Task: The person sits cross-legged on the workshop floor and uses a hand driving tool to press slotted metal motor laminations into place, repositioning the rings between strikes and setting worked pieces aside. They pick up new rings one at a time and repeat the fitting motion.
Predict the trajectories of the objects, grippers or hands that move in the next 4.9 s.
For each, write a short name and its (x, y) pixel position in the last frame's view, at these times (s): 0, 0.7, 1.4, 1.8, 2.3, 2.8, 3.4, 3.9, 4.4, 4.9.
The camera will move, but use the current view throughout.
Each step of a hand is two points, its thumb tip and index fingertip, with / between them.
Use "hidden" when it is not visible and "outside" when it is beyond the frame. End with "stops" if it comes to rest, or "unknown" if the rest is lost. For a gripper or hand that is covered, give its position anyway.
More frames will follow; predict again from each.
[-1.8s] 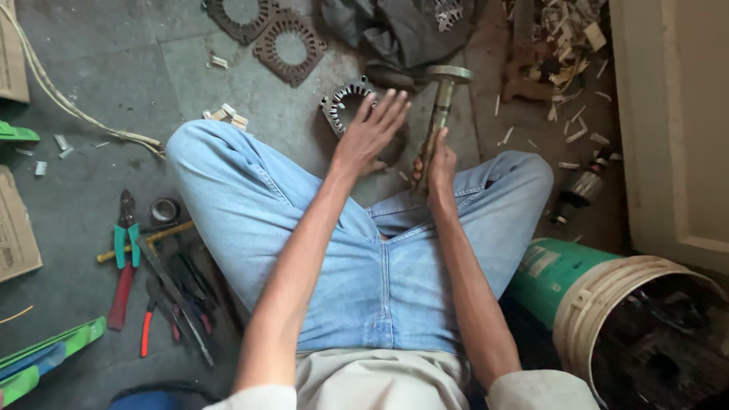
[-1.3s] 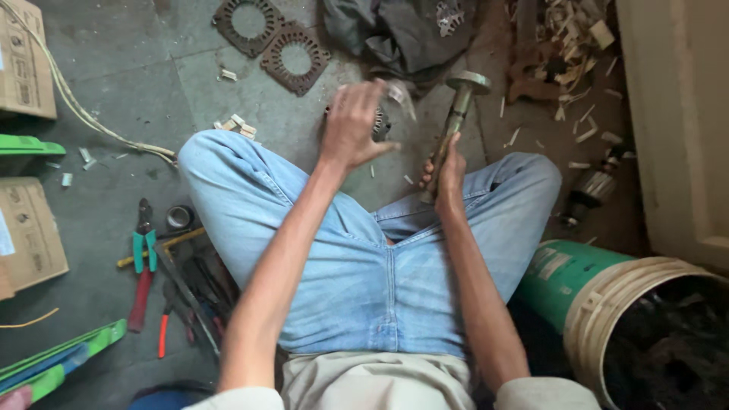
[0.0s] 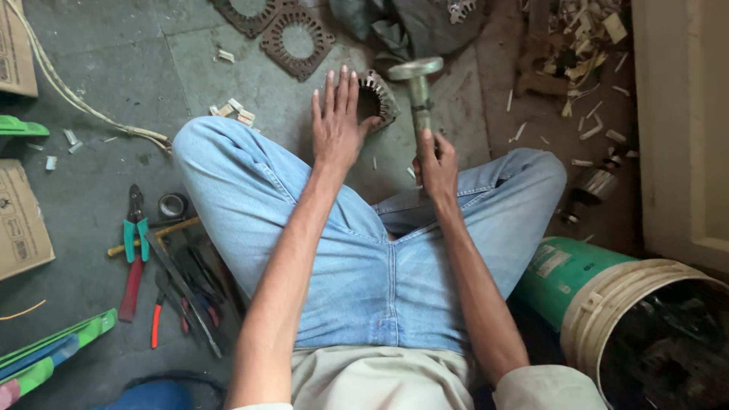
flanged metal driving tool: (423, 118) (416, 118) (431, 130) (421, 131) (449, 121) (417, 107) (409, 103) (407, 98) (413, 92) (414, 92)
left hand: (377, 121)/(351, 73) (381, 125)/(355, 74) (385, 124)/(357, 75) (386, 124)/(356, 75) (385, 124)/(348, 72) (390, 123)/(338, 75) (395, 121)/(346, 81) stops
right hand: (426, 131)/(420, 154) (414, 132)/(422, 153) (426, 141)/(432, 156) (422, 147)/(433, 170) (451, 136)/(444, 162) (417, 123)/(418, 143) (407, 117)/(412, 136) (406, 111)/(413, 132) (415, 103)/(416, 131) (420, 102)/(417, 130)

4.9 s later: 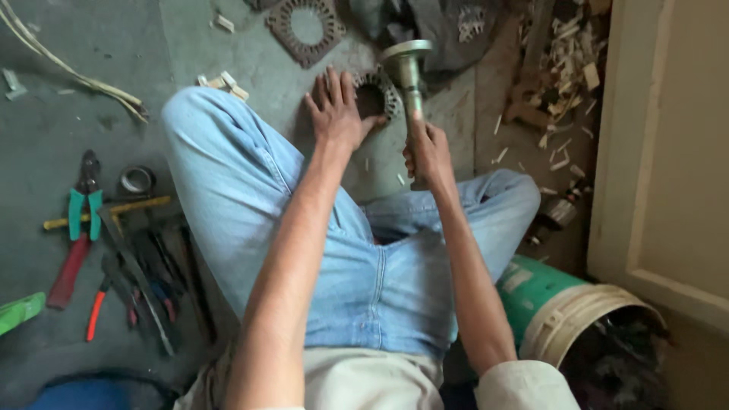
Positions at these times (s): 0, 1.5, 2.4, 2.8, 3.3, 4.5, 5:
flanged metal driving tool: (412, 100) (441, 140) (432, 134) (428, 134) (433, 134) (416, 124) (412, 109)
thick slotted stator lamination stack: (370, 98) (368, 98) (354, 106) (359, 104) (362, 103) stops
left hand: (382, 120)/(342, 69) (386, 135)/(343, 64) (309, 105)/(380, 60) (379, 147)/(330, 75) (377, 140)/(345, 65) (382, 136)/(339, 70) (385, 137)/(342, 71)
right hand: (417, 111)/(408, 138) (450, 150)/(425, 171) (438, 145)/(412, 165) (437, 143)/(412, 165) (442, 146)/(414, 166) (418, 136)/(416, 158) (415, 124)/(416, 148)

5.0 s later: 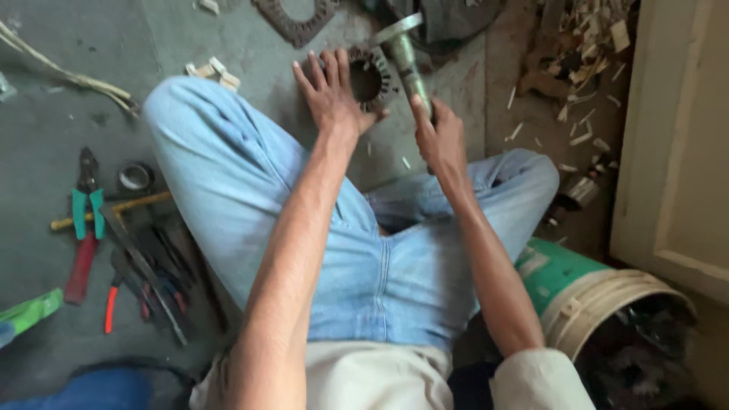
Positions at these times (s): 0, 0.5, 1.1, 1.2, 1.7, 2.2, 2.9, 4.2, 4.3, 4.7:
flanged metal driving tool: (413, 84) (398, 87) (398, 72) (406, 67) (437, 119) (414, 112) (400, 77) (417, 74) (416, 85) (447, 117)
thick slotted stator lamination stack: (366, 79) (365, 80) (365, 77) (368, 74) (363, 71) (360, 66) (365, 67) (371, 61) stops
left hand: (387, 116)/(337, 46) (388, 114)/(336, 47) (390, 109)/(336, 46) (388, 111)/(336, 45) (366, 111)/(340, 32) (374, 99)/(323, 17) (378, 98)/(335, 27) (383, 94)/(335, 32) (384, 91)/(335, 29) (396, 94)/(333, 9)
right hand: (416, 101)/(419, 127) (402, 100)/(408, 122) (401, 85)/(399, 111) (407, 84)/(402, 114) (442, 132)/(423, 157) (420, 125)/(411, 150) (404, 95)/(404, 122) (418, 91)/(414, 119) (418, 96)/(414, 125) (452, 129)/(433, 153)

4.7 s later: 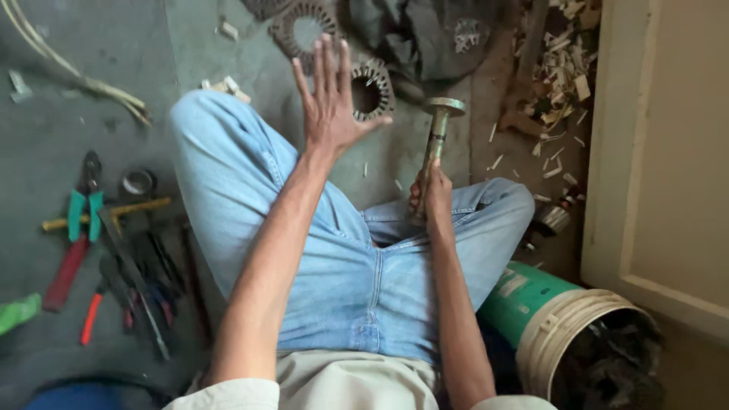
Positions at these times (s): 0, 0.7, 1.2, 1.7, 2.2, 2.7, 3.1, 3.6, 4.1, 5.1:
flanged metal driving tool: (434, 148) (411, 143) (416, 141) (411, 107) (395, 105) (404, 101) (390, 101) (435, 103) (466, 138) (446, 51)
thick slotted stator lamination stack: (366, 92) (353, 103) (357, 96) (362, 97) (363, 94) (362, 94) (361, 91) (367, 89) (367, 92) (365, 99)
left hand: (391, 124)/(339, 47) (328, 133)/(382, 64) (384, 121)/(331, 61) (387, 123)/(331, 72) (387, 120)/(331, 72) (390, 117)/(332, 75) (387, 116)/(330, 73) (391, 112)/(334, 66) (393, 117)/(335, 68) (397, 127)/(334, 81)
right hand: (438, 159)/(421, 180) (415, 155)/(401, 176) (420, 153)/(408, 176) (407, 123)/(405, 141) (400, 121)/(399, 140) (405, 110)/(399, 128) (399, 113)/(395, 135) (428, 137)/(433, 110) (472, 128)/(488, 126) (441, 24)/(450, 19)

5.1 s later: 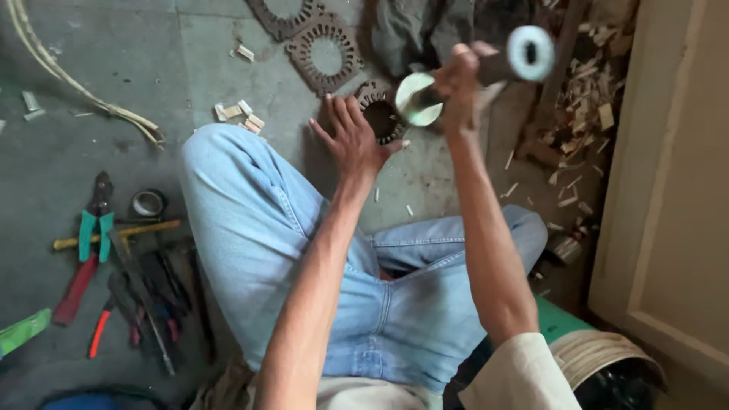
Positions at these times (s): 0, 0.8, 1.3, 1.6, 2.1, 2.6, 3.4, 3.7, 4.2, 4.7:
flanged metal driving tool: (467, 77) (523, 80) (449, 82) (462, 80) (448, 78) (486, 190) (456, 186) (459, 187) stops
thick slotted stator lamination stack: (379, 116) (383, 117) (381, 117) (381, 117) (380, 119) (378, 113) (367, 110) (369, 111) (364, 118) (373, 123)
left hand: (410, 146)/(348, 97) (411, 140)/(350, 101) (412, 152)/(347, 97) (406, 149)/(353, 88) (404, 155)/(352, 93) (398, 140)/(347, 90) (391, 134)/(337, 87) (390, 142)/(339, 91) (342, 149)/(374, 76) (382, 163)/(372, 60)
right hand: (464, 51)/(473, 45) (540, 53)/(503, 71) (447, 59)/(447, 77) (464, 53)/(463, 64) (438, 54)/(438, 75) (486, 171)/(486, 182) (448, 166)/(449, 181) (451, 166)/(451, 181) stops

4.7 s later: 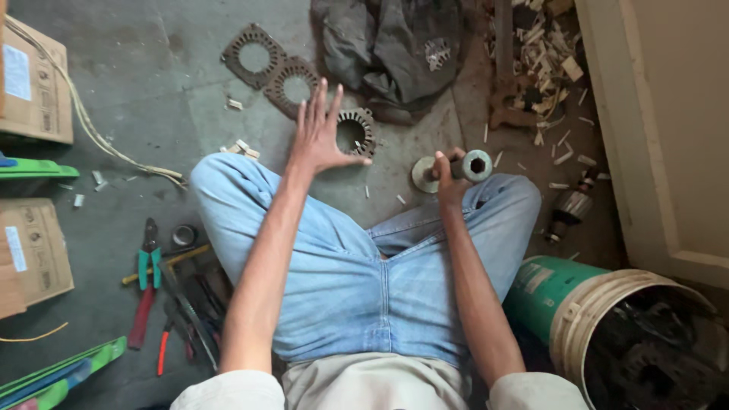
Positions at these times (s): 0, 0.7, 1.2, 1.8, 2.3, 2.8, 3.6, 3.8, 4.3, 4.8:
flanged metal driving tool: (451, 170) (455, 173) (466, 141) (423, 104) (422, 126) (440, 167) (424, 172) (426, 168) (469, 151) (434, 148)
left hand: (368, 166)/(334, 84) (371, 166)/(338, 100) (372, 168)/(335, 98) (371, 171)/(339, 102) (375, 167)/(340, 100) (362, 167)/(344, 95) (331, 159)/(376, 99) (366, 181)/(341, 94) (378, 171)/(343, 108) (379, 173)/(345, 114)
right hand: (438, 153)/(444, 166) (443, 158)/(448, 170) (455, 133)/(460, 151) (413, 88)/(422, 91) (406, 102)/(411, 117) (426, 152)/(434, 161) (407, 153)/(415, 162) (409, 151)/(416, 160) (456, 141)/(456, 154) (421, 132)/(430, 130)

